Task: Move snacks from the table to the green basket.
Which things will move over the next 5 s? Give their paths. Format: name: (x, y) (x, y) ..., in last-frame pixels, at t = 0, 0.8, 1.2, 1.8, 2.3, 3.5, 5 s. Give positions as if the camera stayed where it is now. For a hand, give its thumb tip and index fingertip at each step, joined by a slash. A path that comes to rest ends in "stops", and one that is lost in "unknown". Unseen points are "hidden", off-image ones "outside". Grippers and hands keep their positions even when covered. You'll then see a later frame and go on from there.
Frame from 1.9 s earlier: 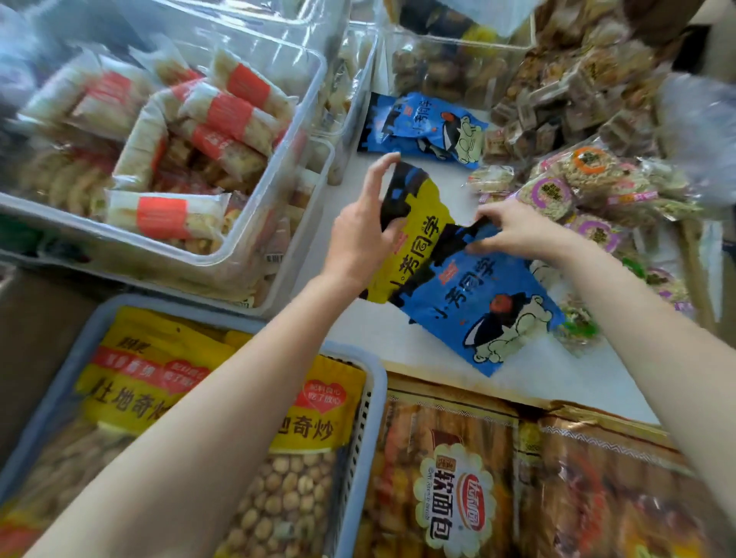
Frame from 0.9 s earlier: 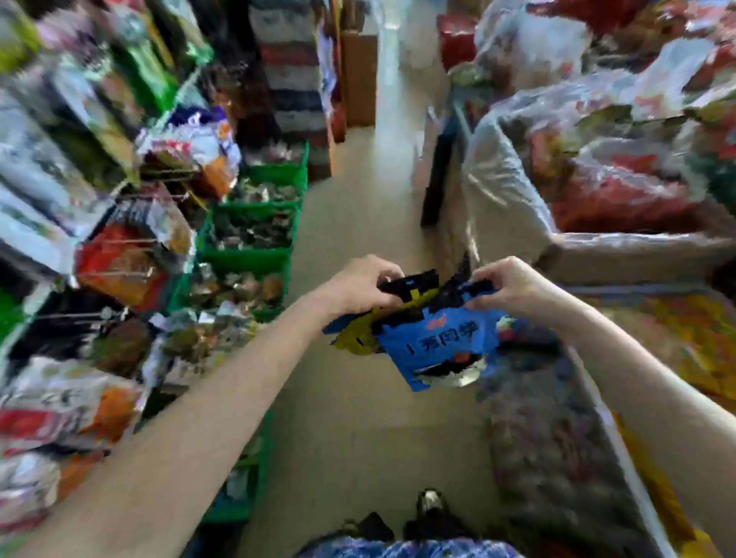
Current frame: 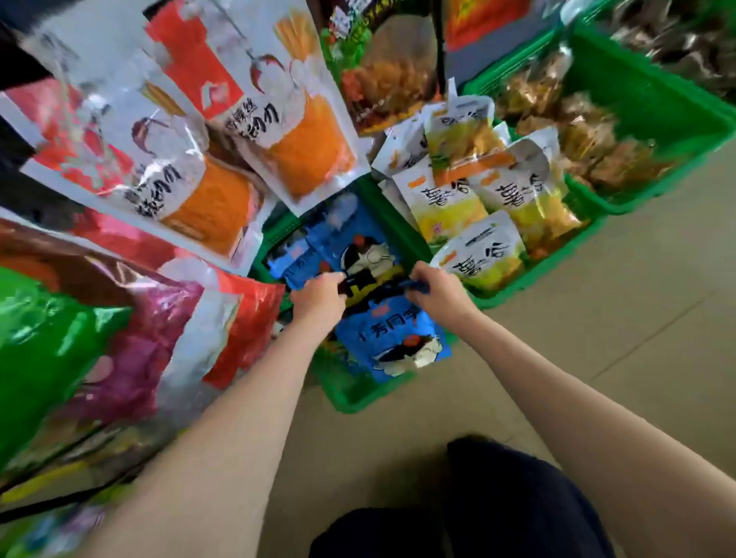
yellow and blue snack bags: (351, 301) (333, 320) (336, 319) (338, 315) (336, 310) hidden hidden
bunch of blue snack bags: (391, 331) (379, 301) (388, 304) (389, 300) (388, 298) hidden hidden
left hand: (343, 289)/(342, 270) (342, 286)/(315, 260) (343, 280)/(330, 262) (361, 306)/(342, 282) (344, 335)/(348, 292) unknown
right hand: (408, 291)/(412, 285) (373, 337)/(371, 279) (408, 329)/(410, 279) (387, 328)/(384, 271) (392, 333)/(378, 278) unknown

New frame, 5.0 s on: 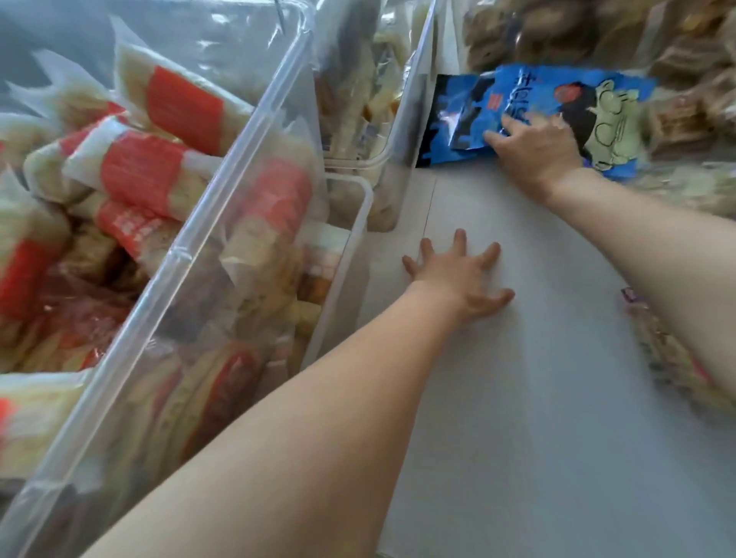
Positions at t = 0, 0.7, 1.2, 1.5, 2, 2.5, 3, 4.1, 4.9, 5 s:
bunch of blue snack bags: (546, 117) (610, 94) hidden hidden hidden outside outside outside outside outside
left hand: (509, 289)/(494, 242) (536, 273)/(482, 255) outside unknown
right hand: (516, 140)/(504, 131) (673, 53)/(658, 86) unknown

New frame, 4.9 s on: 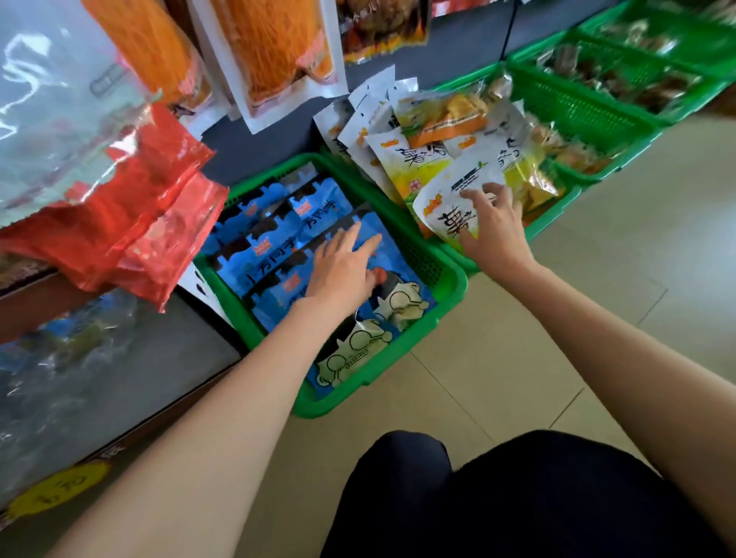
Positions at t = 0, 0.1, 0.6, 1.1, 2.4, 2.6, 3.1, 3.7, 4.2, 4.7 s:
white and yellow snack pouch with orange base: (443, 115) (443, 115) (443, 114) (443, 82) (542, 103) outside outside hidden hidden hidden
left hand: (367, 266)/(376, 228) (398, 248)/(413, 206) (452, 206)/(439, 163) (440, 218)/(437, 169) (454, 211)/(424, 150) (490, 176)/(476, 129) unknown
right hand: (464, 229)/(462, 186) (466, 238)/(475, 185) (472, 116)/(478, 112) (457, 95)/(450, 67) (496, 213)/(501, 172) (581, 203)/(583, 173) unknown

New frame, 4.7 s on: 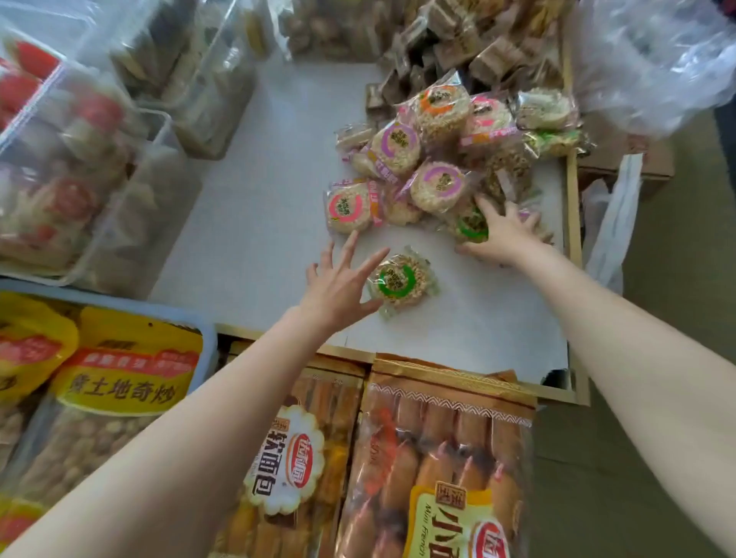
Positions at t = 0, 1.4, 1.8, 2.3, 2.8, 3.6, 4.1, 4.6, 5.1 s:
bunch of round rice cakes with green label on top: (399, 280) (365, 311) (360, 295) (332, 280) (325, 297) (334, 253) (341, 237) (344, 282) (343, 280)
bunch of round rice cakes with purple label on top: (438, 186) (492, 245) (481, 282) (458, 271) (396, 294) (415, 247) (408, 249) (406, 260) (405, 261)
left hand: (384, 297)/(386, 242) (383, 319)/(391, 263) (391, 296)/(378, 266) (353, 280)/(352, 214) (351, 299)/(330, 251) (357, 254)/(347, 199) (360, 244)/(359, 166) (365, 286)/(359, 217) (367, 284)/(348, 224)
right hand: (454, 246)/(475, 196) (482, 261)/(493, 237) (467, 301)/(488, 253) (450, 290)/(462, 248) (393, 317)/(403, 295) (424, 272)/(402, 200) (421, 263)/(389, 195) (407, 287)/(390, 229) (406, 287)/(387, 227)

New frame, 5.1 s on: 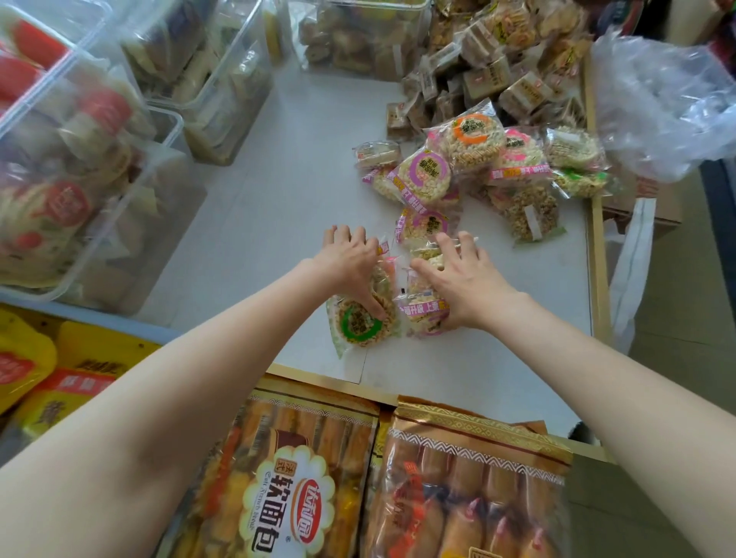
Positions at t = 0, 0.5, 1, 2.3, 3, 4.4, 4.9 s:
bunch of round rice cakes with green label on top: (362, 311) (282, 309) outside outside outside hidden hidden
bunch of round rice cakes with purple label on top: (428, 293) (381, 268) outside outside outside hidden hidden
left hand: (388, 317)/(367, 249) (310, 332)/(254, 247) outside outside outside outside outside
right hand: (429, 322)/(412, 256) (370, 317)/(379, 232) outside outside outside outside unknown

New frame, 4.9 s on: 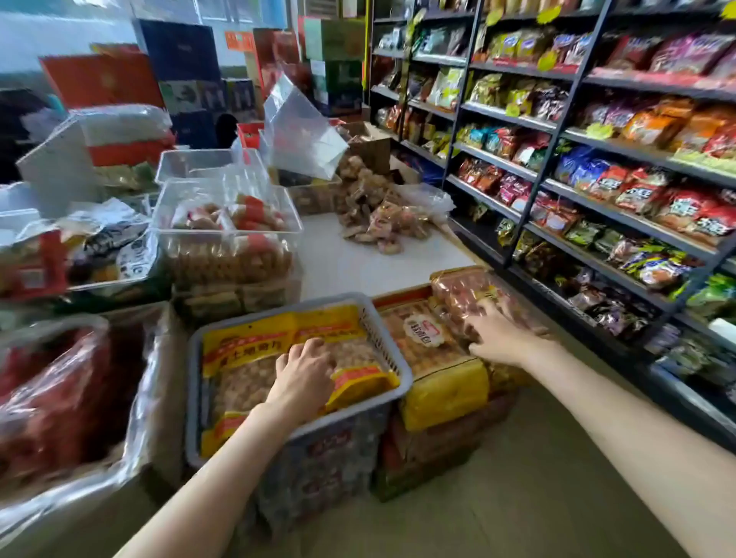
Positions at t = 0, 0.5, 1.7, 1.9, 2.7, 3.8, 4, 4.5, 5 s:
round rice cake with orange label: hidden (393, 201) (393, 201) (400, 212) (411, 230) stops
round rice cake with purple label: hidden hidden (382, 226) (389, 246) (387, 282) stops
round rice cake with purple label: hidden hidden (394, 235) (404, 248) (427, 259) stops
round rice cake with pink label: hidden hidden (406, 202) (406, 202) (399, 214) (403, 236) (407, 239) (414, 251) (414, 251)
round rice cake with pink label: hidden hidden hidden (388, 205) (382, 229) (390, 250) (390, 248) (382, 237) (381, 235)
left hand: (330, 367)/(337, 350) (371, 268)/(372, 264) (380, 271)/(368, 267) (380, 269)/(368, 267) (372, 269)/(369, 266) (375, 264)/(369, 272) (376, 264)/(369, 273) (371, 254)/(349, 271) (368, 256)/(350, 263)
right hand: (471, 338)/(466, 325) (459, 259)/(453, 250) (390, 246)/(371, 235) (398, 260)/(378, 254) (385, 239)/(375, 225) (405, 241)/(400, 239) (410, 241)/(405, 243) (390, 227)/(390, 231) (344, 235)/(341, 233)

